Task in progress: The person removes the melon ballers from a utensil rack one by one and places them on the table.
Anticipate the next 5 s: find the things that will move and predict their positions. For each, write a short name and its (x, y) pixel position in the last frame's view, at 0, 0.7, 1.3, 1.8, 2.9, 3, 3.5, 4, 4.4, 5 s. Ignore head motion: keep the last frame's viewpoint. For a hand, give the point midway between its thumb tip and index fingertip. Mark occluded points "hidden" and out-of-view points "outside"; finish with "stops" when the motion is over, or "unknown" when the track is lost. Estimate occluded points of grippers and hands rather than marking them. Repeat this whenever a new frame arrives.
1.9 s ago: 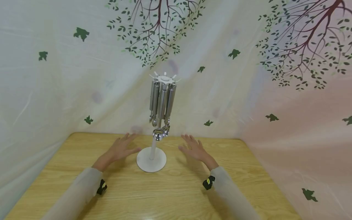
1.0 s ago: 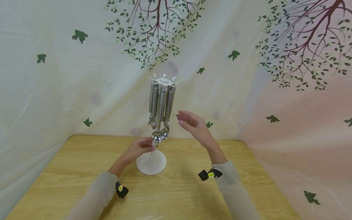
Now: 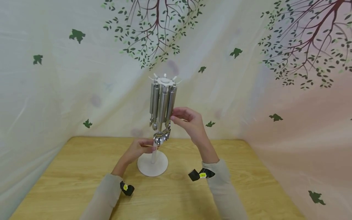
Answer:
large steel scoop: (169, 113) (170, 112) (170, 113) (170, 113) (177, 114) (178, 117) (187, 129) (189, 143) (185, 152) (183, 156)
right hand: (173, 115) (169, 114) (169, 114) (170, 112) (178, 112) (180, 114) (188, 126) (190, 138) (186, 147) (183, 149)

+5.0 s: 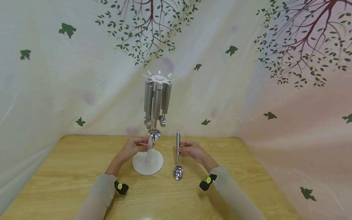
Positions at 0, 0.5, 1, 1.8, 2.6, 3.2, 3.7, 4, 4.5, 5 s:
large steel scoop: (178, 155) (177, 156) (175, 157) (173, 159) stops
right hand: (179, 147) (177, 149) (176, 149) (172, 151) (173, 153) (173, 152) (175, 144) (172, 123) (174, 102) (170, 101)

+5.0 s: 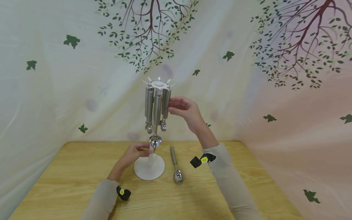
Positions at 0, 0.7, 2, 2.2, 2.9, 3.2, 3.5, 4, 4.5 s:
small steel melon baller: (166, 110) (166, 110) (170, 111) (172, 110) (174, 108) (177, 107) (182, 112) (187, 128) (190, 143)
right hand: (170, 105) (167, 106) (172, 106) (173, 106) (175, 104) (178, 103) (183, 108) (188, 124) (191, 138)

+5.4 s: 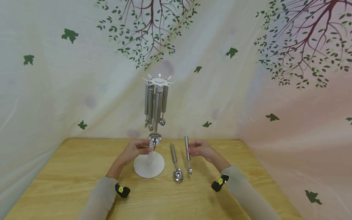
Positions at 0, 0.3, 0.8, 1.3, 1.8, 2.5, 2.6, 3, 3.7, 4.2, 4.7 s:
small steel melon baller: (188, 154) (187, 155) (184, 155) (183, 156) (181, 158) stops
right hand: (188, 149) (187, 149) (185, 150) (183, 150) (180, 153) (180, 154) (180, 154) (180, 154) (178, 142) (169, 116) (160, 111)

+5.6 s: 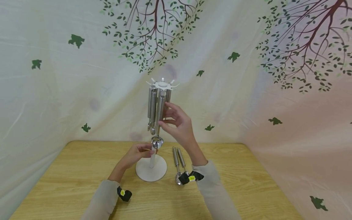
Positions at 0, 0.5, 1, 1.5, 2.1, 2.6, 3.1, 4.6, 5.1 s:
large steel scoop: (160, 119) (160, 119) (160, 116) (165, 119) (173, 130) (182, 145) (193, 153) (192, 161) (191, 163)
right hand: (162, 113) (162, 113) (163, 110) (166, 111) (174, 124) (183, 138) (194, 144) (192, 153) (190, 154)

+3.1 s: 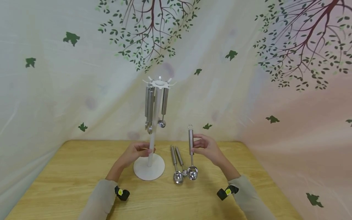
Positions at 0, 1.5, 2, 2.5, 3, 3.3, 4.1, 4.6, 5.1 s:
large steel scoop: (191, 152) (190, 160) (189, 162) stops
right hand: (192, 143) (190, 152) (188, 153) (188, 155) stops

